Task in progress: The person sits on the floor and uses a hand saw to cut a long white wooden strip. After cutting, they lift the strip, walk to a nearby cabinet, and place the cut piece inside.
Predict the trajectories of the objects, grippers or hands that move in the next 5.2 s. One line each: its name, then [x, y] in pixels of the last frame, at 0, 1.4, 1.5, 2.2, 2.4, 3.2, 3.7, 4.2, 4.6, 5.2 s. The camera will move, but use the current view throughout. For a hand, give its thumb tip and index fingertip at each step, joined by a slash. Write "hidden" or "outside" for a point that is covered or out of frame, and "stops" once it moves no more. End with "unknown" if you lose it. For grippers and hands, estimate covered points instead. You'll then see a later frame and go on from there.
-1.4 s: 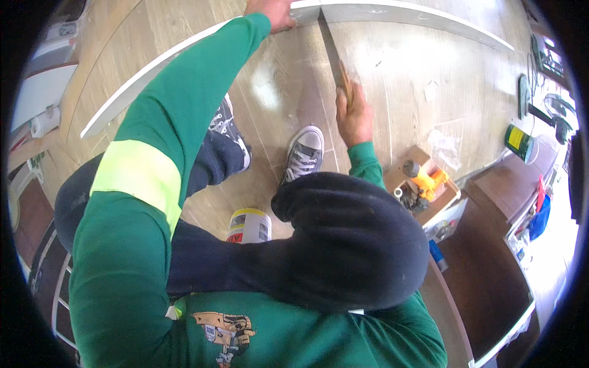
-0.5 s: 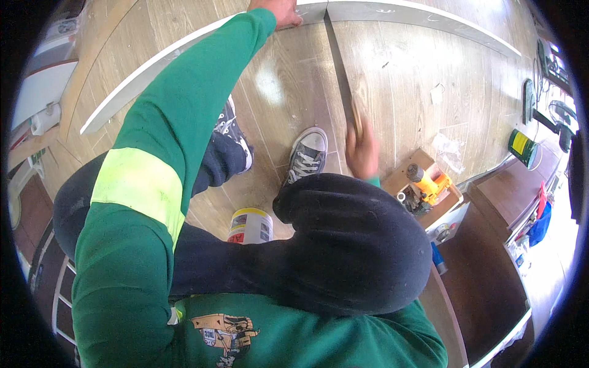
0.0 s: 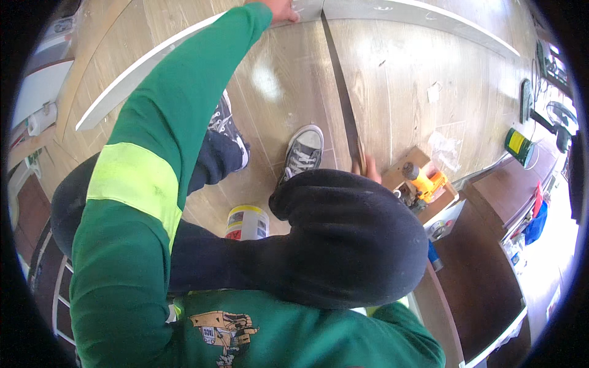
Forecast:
hand saw with wooden handle: [346, 103] [342, 77] [340, 89] [341, 102] [338, 57] [341, 101] [342, 88] [338, 91] [336, 59] [336, 74]
long white wooden strip: [391, 10] [405, 18] [400, 13] [398, 10] [412, 18] [400, 8] [405, 12] [400, 11] [407, 13] [412, 14]
left hand: [293, 16]/[284, 3] [296, 17]/[288, 4] [294, 16]/[286, 3] [291, 14]/outside [299, 13]/outside [294, 14]/outside [294, 17]/[285, 0] [290, 14]/outside [302, 12]/outside [341, 9]/outside
right hand: [352, 156]/[358, 147] [346, 123]/[352, 117] [348, 137]/[354, 129] [349, 167]/[356, 158] [344, 106]/[351, 95] [349, 166]/[356, 155] [349, 146]/[356, 135] [343, 147]/[351, 135] [340, 116]/[348, 105] [342, 133]/[351, 118]

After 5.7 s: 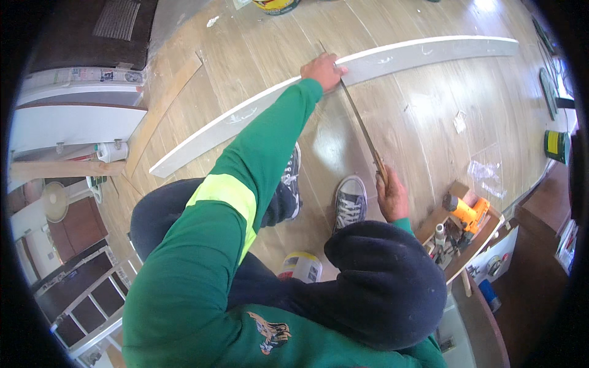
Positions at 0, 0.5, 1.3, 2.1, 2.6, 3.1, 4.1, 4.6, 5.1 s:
hand saw with wooden handle: [361, 124] [366, 139] [365, 157] [363, 152] [351, 119] [356, 118] [357, 131] [362, 143] [363, 137]
long white wooden strip: [410, 53] [414, 55] [415, 59] [389, 69] [400, 72] [372, 69] [364, 73] [362, 69] [367, 65]
left hand: [347, 69]/[336, 60] [345, 72]/[332, 63] [342, 78]/[331, 70] [328, 99]/[320, 83] [328, 103]/[324, 86] [327, 95]/[321, 76] [326, 89]/[318, 70] stops
right hand: [379, 178]/[385, 168] [379, 195]/[385, 184] [379, 217]/[385, 204] [377, 202]/[384, 190] [364, 173]/[370, 160] [372, 174]/[378, 162] [370, 180]/[375, 167] [374, 190]/[379, 177] [374, 188]/[381, 174]

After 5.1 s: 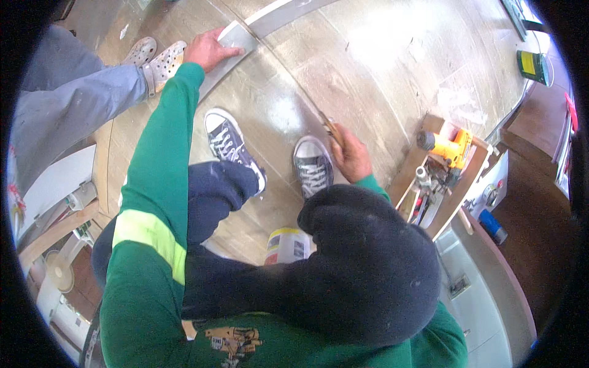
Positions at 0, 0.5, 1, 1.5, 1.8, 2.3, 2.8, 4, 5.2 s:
hand saw with wooden handle: [302, 90] [363, 133] [383, 209] [414, 279] [390, 268] hidden hidden hidden hidden
shorter white wooden strip: [214, 75] [175, 136] [155, 172] [132, 228] [132, 228] [132, 228] [128, 216] hidden hidden
left hand: [242, 51]/[231, 35] [179, 124]/[173, 100] [268, 119]/[276, 97] [161, 118]/[163, 125] [183, 140]/[181, 136] [203, 174]/[179, 160] [181, 162]/[163, 134] unknown
right hand: [331, 143]/[336, 125] [363, 228]/[367, 217] [378, 273]/[373, 266] [389, 312]/[381, 309] [371, 298]/[363, 293] [413, 255]/[404, 252] [407, 232]/[401, 230] [452, 194]/[456, 176] [341, 169]/[383, 96]

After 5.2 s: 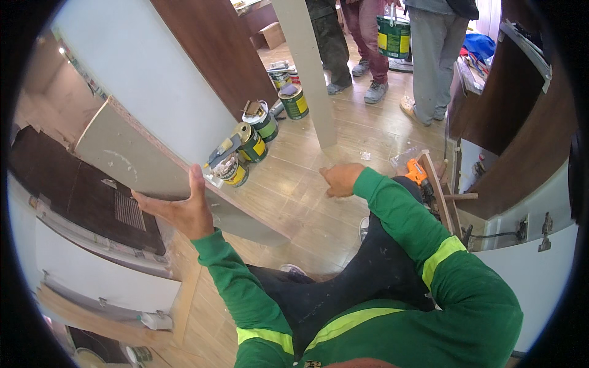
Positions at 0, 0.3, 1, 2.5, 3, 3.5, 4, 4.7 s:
shorter white wooden strip: [175, 184] [172, 197] [157, 202] [158, 189] [163, 191] [157, 210] [162, 232] [187, 215]
left hand: [195, 166]/[134, 183] [185, 178]/[132, 197] [175, 181]/[125, 206] [192, 186]/[134, 208] [202, 185]/[140, 203] [188, 200]/[129, 219] [180, 254]/[137, 215] [248, 259]/[176, 196]
right hand: [324, 187]/[324, 166] [279, 85]/[274, 67] [334, 150]/[333, 141] [330, 171]/[339, 170] [330, 165]/[341, 163] [330, 166]/[339, 163] [326, 188]/[332, 182] [325, 239]/[325, 231]

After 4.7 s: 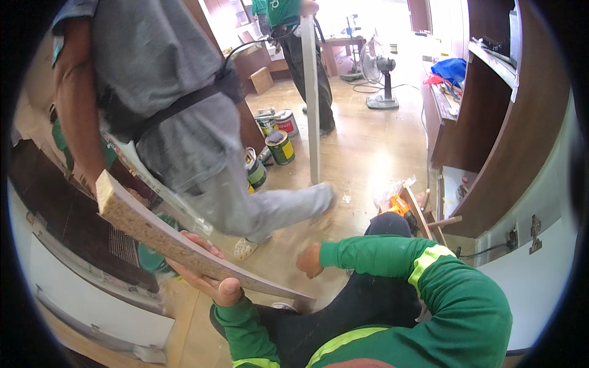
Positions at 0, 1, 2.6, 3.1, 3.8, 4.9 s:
long white wooden strip: [311, 97] [311, 97] hidden [356, 94] [372, 140] [318, 107]
shorter white wooden strip: [184, 248] [169, 230] [157, 179] [149, 187] [135, 161] [135, 131]
left hand: [234, 286]/[173, 234] [228, 272]/[168, 240] [127, 189]/[118, 190] [152, 216]/[144, 221] [143, 183]/[140, 187] [141, 147]/[120, 165]
right hand: [312, 276]/[312, 269] [329, 50]/[358, 46] unknown

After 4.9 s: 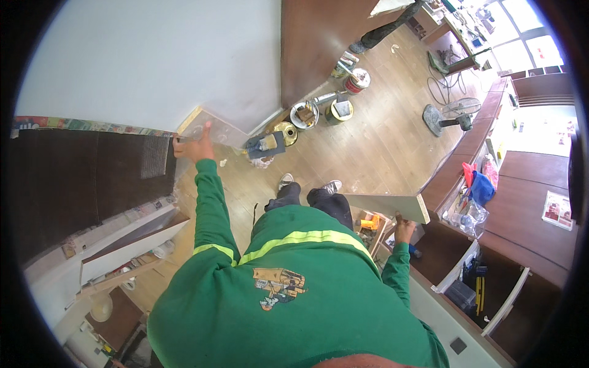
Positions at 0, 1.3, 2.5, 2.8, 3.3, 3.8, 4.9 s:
long white wooden strip: [391, 205] [438, 146] [437, 86] [436, 88] [436, 79] [441, 61] [449, 25]
shorter white wooden strip: [214, 129] [233, 117] [233, 117] [233, 117] [233, 117] [233, 117] hidden
left hand: [210, 125]/[172, 139] [472, 124]/[470, 132] [456, 52]/[456, 63] [455, 55]/[455, 67] [453, 46]/[454, 58] [456, 33]/[457, 42] [460, 2]/[461, 8]
right hand: [397, 214]/[401, 212] [448, 156]/[451, 149] [472, 157]/[472, 157] [467, 152]/[466, 152] [461, 146]/[459, 148] [439, 181]/[436, 185] [458, 116]/[453, 120]

